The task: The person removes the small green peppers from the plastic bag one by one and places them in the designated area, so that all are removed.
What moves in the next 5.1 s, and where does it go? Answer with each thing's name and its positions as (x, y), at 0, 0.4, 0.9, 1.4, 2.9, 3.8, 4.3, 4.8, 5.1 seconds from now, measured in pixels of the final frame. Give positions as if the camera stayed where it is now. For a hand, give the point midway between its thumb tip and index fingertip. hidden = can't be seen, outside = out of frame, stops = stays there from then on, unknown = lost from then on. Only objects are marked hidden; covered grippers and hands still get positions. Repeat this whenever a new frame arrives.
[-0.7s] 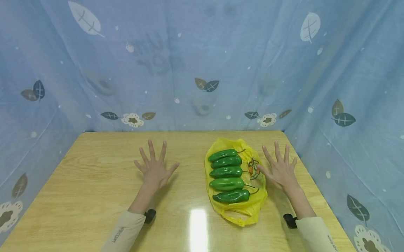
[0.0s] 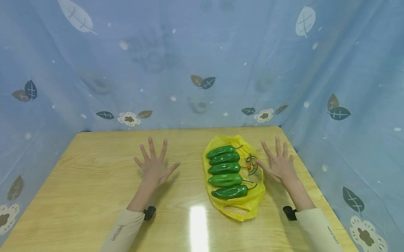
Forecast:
dark green pepper: (231, 193) (231, 193) (231, 193) (231, 193) (238, 190) (225, 185) (213, 198) (204, 218) (201, 218)
left hand: (174, 152) (182, 154) (197, 161) (209, 170) (236, 194) (222, 187) (208, 199) (198, 217) (196, 217)
right hand: (262, 151) (263, 151) (254, 170) (253, 171) (252, 174) stops

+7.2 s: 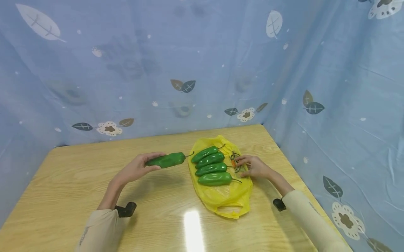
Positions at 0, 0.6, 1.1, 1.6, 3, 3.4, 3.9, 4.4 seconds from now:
dark green pepper: (167, 161) (162, 142) (161, 147) (160, 152) stops
left hand: (163, 161) (160, 144) (158, 149) (159, 153) (157, 148) (160, 148) (170, 153) (182, 163)

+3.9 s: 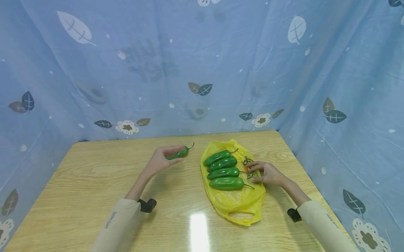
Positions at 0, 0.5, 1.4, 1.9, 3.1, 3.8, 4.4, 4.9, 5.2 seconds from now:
left hand: (184, 154) (195, 164) (225, 191) (230, 183) (228, 187) (225, 186) (223, 183) (223, 187) (222, 191)

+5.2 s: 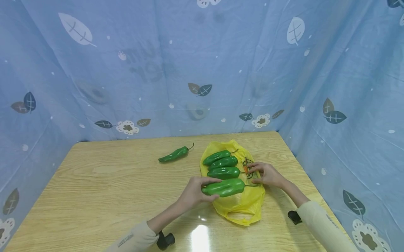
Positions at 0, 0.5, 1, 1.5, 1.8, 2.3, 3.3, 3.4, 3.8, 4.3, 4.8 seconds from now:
light green pepper: (224, 188) (217, 198) (208, 204) (201, 202) (199, 200) (197, 194) (189, 176) (188, 174) (183, 167) (182, 164) (180, 163)
left hand: (221, 191) (214, 201) (205, 207) (199, 205) (197, 203) (194, 197) (186, 179) (185, 177) (181, 170) (180, 167) (179, 165)

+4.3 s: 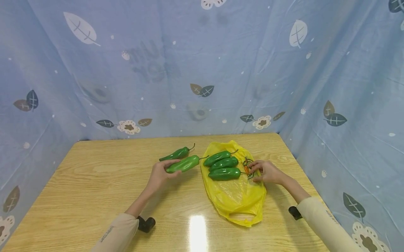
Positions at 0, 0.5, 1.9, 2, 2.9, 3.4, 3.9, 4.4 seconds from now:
left hand: (181, 167) (180, 165) (178, 168) (178, 168) (184, 161) (197, 162) (207, 170) (216, 180)

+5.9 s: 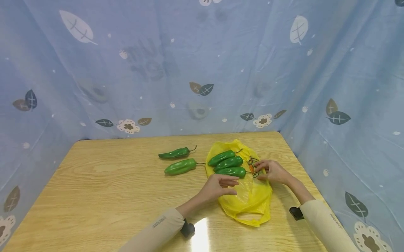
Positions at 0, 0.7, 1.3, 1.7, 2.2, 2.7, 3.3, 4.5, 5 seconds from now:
dark green pepper: (230, 172) (231, 175) (232, 176) (233, 178) (234, 179) (229, 165) (224, 166) (212, 186) (208, 204)
left hand: (239, 186) (233, 174) (232, 176) (232, 179) (234, 180) (229, 167) (221, 168) (210, 190) (204, 206)

